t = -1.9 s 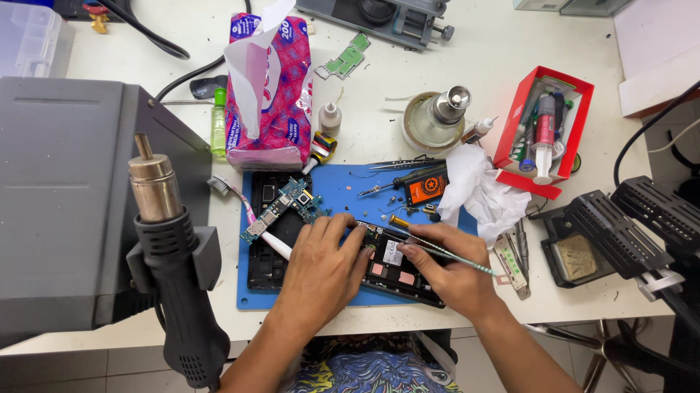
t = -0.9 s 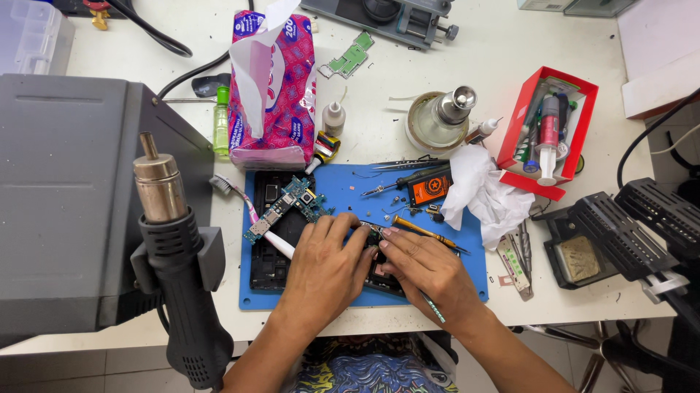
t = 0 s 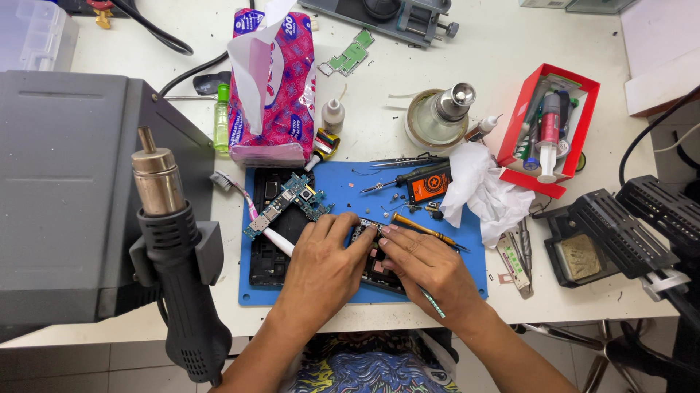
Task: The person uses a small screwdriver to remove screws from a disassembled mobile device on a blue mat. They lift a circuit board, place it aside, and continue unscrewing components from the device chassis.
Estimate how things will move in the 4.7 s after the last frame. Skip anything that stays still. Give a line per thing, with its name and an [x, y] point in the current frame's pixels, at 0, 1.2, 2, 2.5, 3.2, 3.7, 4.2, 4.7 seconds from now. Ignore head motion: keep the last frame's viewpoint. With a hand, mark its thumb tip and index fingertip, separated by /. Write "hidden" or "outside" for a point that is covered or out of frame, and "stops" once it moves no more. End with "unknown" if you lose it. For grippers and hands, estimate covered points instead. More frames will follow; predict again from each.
green patterned metal tweezers: [424, 293] [427, 287] [428, 274] [428, 270] [429, 272] [430, 273] [430, 273] [430, 264]

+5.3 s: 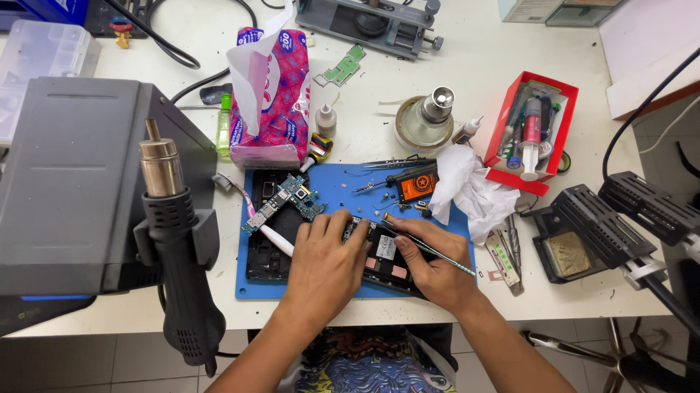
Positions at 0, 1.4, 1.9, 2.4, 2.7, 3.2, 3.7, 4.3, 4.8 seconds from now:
right hand: [397, 235]/[390, 223] [394, 234]/[390, 230] [394, 233]/[391, 230] [389, 235]/[385, 225] [384, 234]/[381, 229] [381, 235]/[381, 226] [385, 236]/[383, 228] [392, 237]/[388, 228] [391, 236]/[387, 228]

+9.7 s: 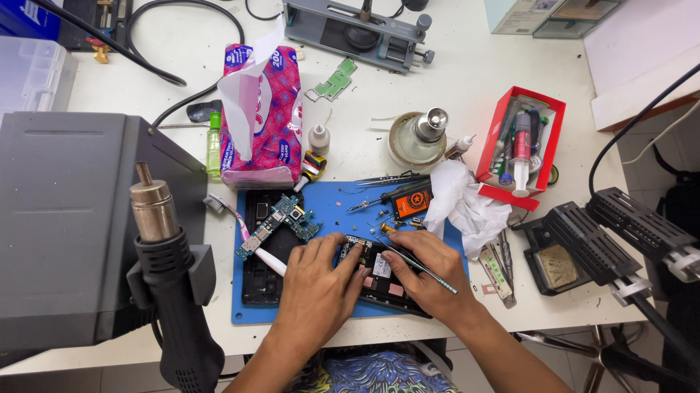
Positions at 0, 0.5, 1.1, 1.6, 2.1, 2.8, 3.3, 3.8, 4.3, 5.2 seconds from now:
green patterned metal tweezers: [417, 265] [411, 263] [446, 269] [449, 273] [434, 270] [445, 288] [437, 299] [433, 298] [432, 298] [420, 304]
left hand: [363, 269]/[361, 245] [365, 269]/[361, 245] [362, 265]/[357, 244] [383, 273]/[387, 263] [365, 273]/[369, 274] [361, 269]/[356, 278] [361, 271]/[357, 281] [360, 272]/[357, 281] [361, 273]/[357, 280] [341, 293]/[353, 279]
right hand: [385, 254]/[389, 238] [382, 253]/[384, 240] [415, 270]/[407, 258] [422, 271]/[412, 265] [409, 269]/[395, 265] [404, 293]/[401, 270] [398, 306]/[396, 282] [395, 305]/[392, 282] [395, 305]/[393, 284] [386, 309]/[388, 293]

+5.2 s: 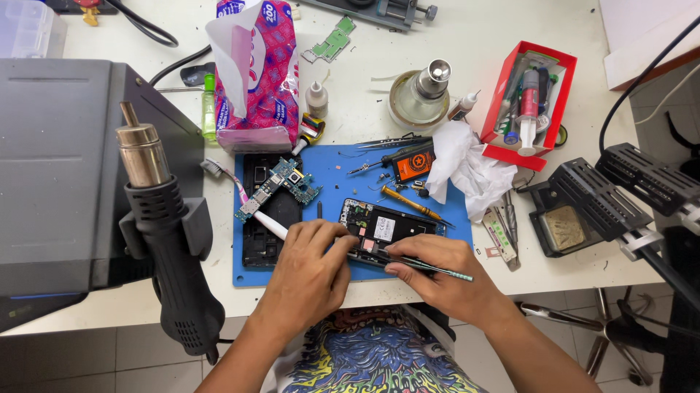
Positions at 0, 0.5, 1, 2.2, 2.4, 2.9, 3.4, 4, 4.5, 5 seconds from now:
green patterned metal tweezers: [422, 265] [414, 269] [412, 272] [418, 271] [423, 267] [442, 251] [444, 248] [439, 254] [439, 255] [433, 212]
left hand: [343, 256]/[355, 243] [348, 263]/[353, 253] [356, 255]/[354, 251] [343, 261]/[360, 249] [342, 263]/[359, 252] [349, 252]/[356, 251] [340, 261]/[360, 250] [348, 269]/[363, 255] [371, 249]/[364, 237] [378, 241]/[371, 226]
right hand: [388, 271]/[389, 255] [380, 275]/[382, 258] [379, 276]/[380, 259] [385, 277]/[387, 259] [388, 270]/[391, 256] [405, 244]/[407, 234] [408, 242]/[405, 231] [403, 247]/[403, 234] [406, 255]/[409, 238] [409, 207]/[408, 192]

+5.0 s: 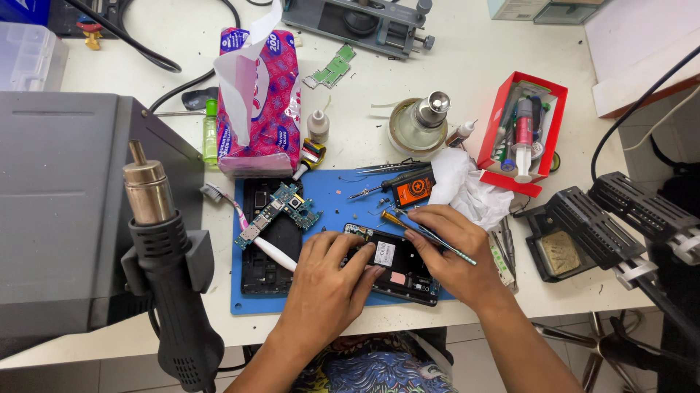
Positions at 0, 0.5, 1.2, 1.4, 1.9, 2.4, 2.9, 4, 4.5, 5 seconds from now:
green patterned metal tweezers: [433, 237] [425, 220] [425, 223] [424, 225] [433, 236] [422, 245] [427, 250] [447, 245] [424, 237] [425, 237]
tiny phone component: hidden [381, 202] [381, 202] [379, 204] [373, 216] [364, 238] [361, 253] stops
left hand: [379, 266]/[371, 251] [380, 266]/[373, 247] [377, 266]/[371, 247] [377, 266]/[371, 248] [360, 255]/[358, 244] [348, 249]/[348, 231] [355, 252]/[360, 240] [358, 247]/[364, 252] stops
right hand: [410, 231]/[408, 216] [404, 220]/[398, 206] [403, 223]/[397, 210] [403, 224]/[397, 210] [407, 238]/[404, 225] [398, 252]/[392, 247] [403, 262]/[396, 255] [421, 258]/[414, 239] [406, 248]/[401, 236] [404, 247]/[400, 236]

